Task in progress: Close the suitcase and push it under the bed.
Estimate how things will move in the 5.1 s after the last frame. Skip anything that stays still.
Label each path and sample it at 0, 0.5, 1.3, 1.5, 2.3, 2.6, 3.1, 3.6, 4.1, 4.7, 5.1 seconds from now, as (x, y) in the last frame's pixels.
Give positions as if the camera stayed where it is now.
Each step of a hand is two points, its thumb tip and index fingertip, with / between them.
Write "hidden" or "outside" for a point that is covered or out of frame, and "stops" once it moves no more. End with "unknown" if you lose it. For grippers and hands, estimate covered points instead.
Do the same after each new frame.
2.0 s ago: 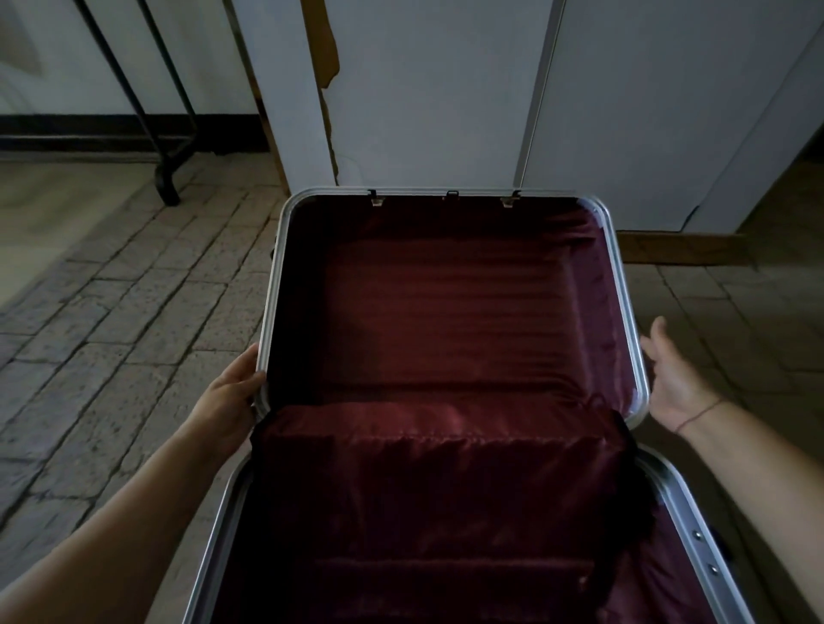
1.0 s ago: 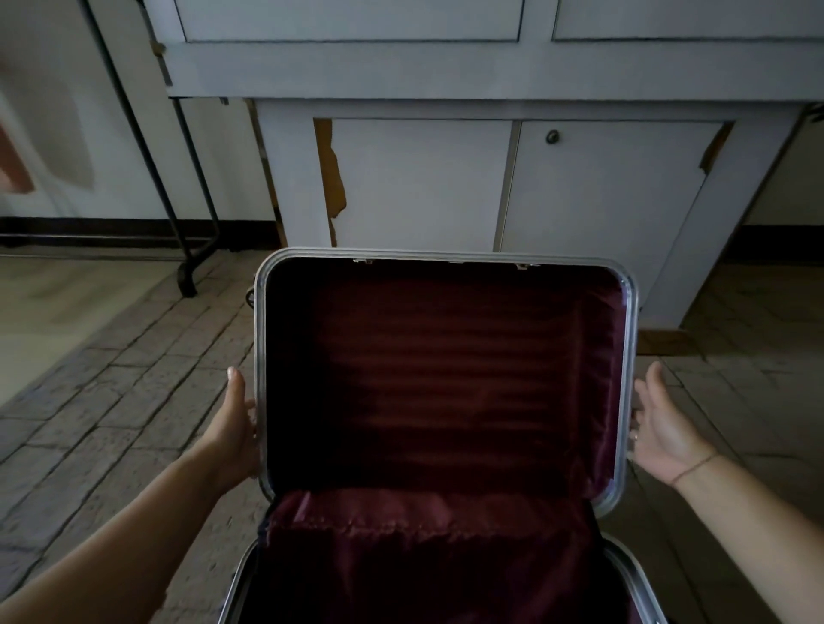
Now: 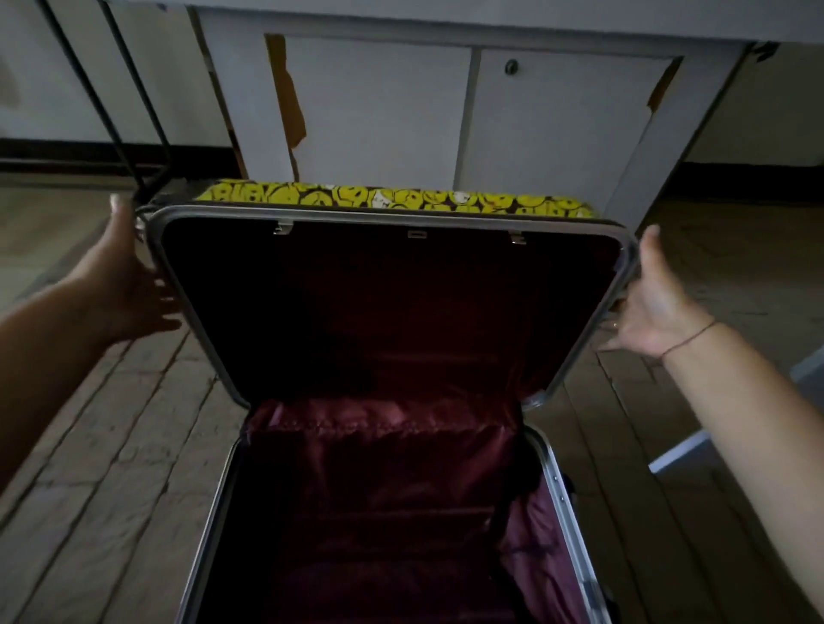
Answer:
yellow smiley-face suitcase: (393, 412) (411, 411) (382, 490) (382, 532) (402, 565) (398, 552) (391, 543) (393, 530) (413, 531) (411, 543) (411, 550)
left hand: (123, 191)/(207, 259) (159, 207)/(195, 261) (120, 354)/(159, 357) (89, 467)/(131, 441) outside outside outside outside outside outside outside/(178, 614)
right hand: (651, 220)/(590, 254) (637, 229)/(589, 247) (669, 387)/(642, 385) (672, 540)/(672, 495) outside outside outside outside outside outside (645, 582)/(574, 589)

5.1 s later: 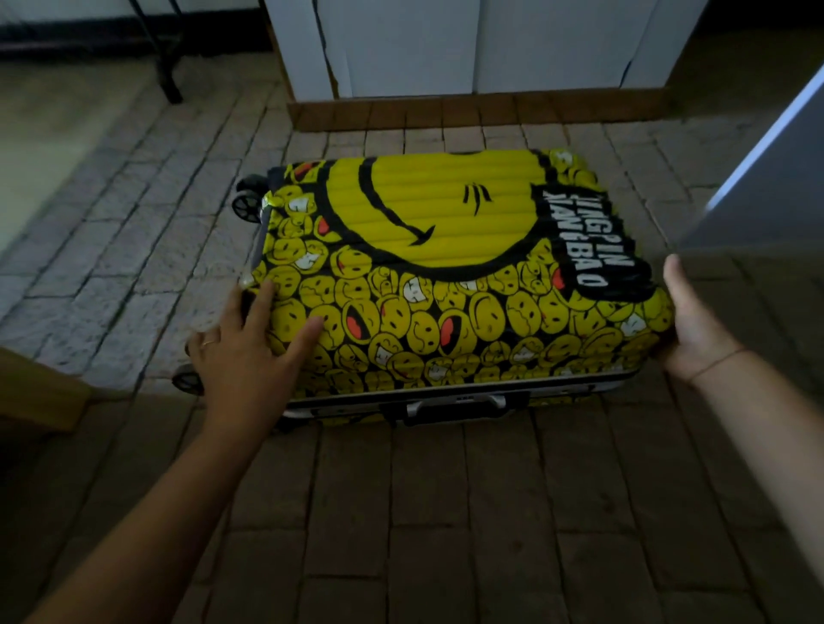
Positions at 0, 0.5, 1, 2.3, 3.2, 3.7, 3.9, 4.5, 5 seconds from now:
yellow smiley-face suitcase: (451, 283) (450, 289) (420, 283) outside outside hidden hidden hidden hidden
left hand: (317, 320)/(271, 278) (383, 312)/(347, 252) (332, 307)/(301, 254) outside unknown
right hand: (660, 255)/(594, 282) (639, 284)/(592, 289) (617, 250)/(580, 265) outside outside unknown

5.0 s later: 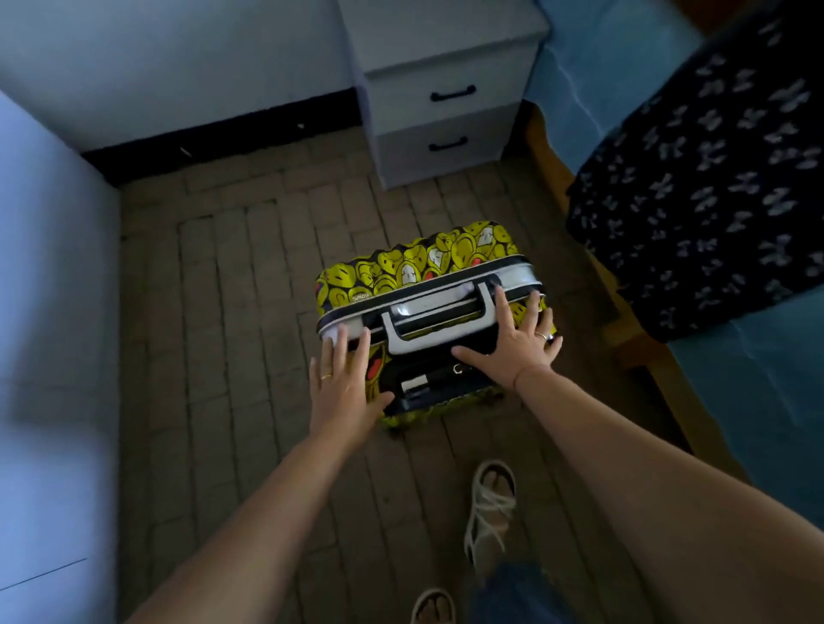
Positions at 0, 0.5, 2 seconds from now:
yellow smiley-face suitcase: (431, 322) (303, 194) outside
left hand: (399, 387)/(361, 323) (290, 246)/(244, 212) (194, 33)/(168, 11)
right hand: (450, 347)/(500, 284) (347, 216)/(355, 167) (245, 20)/outside

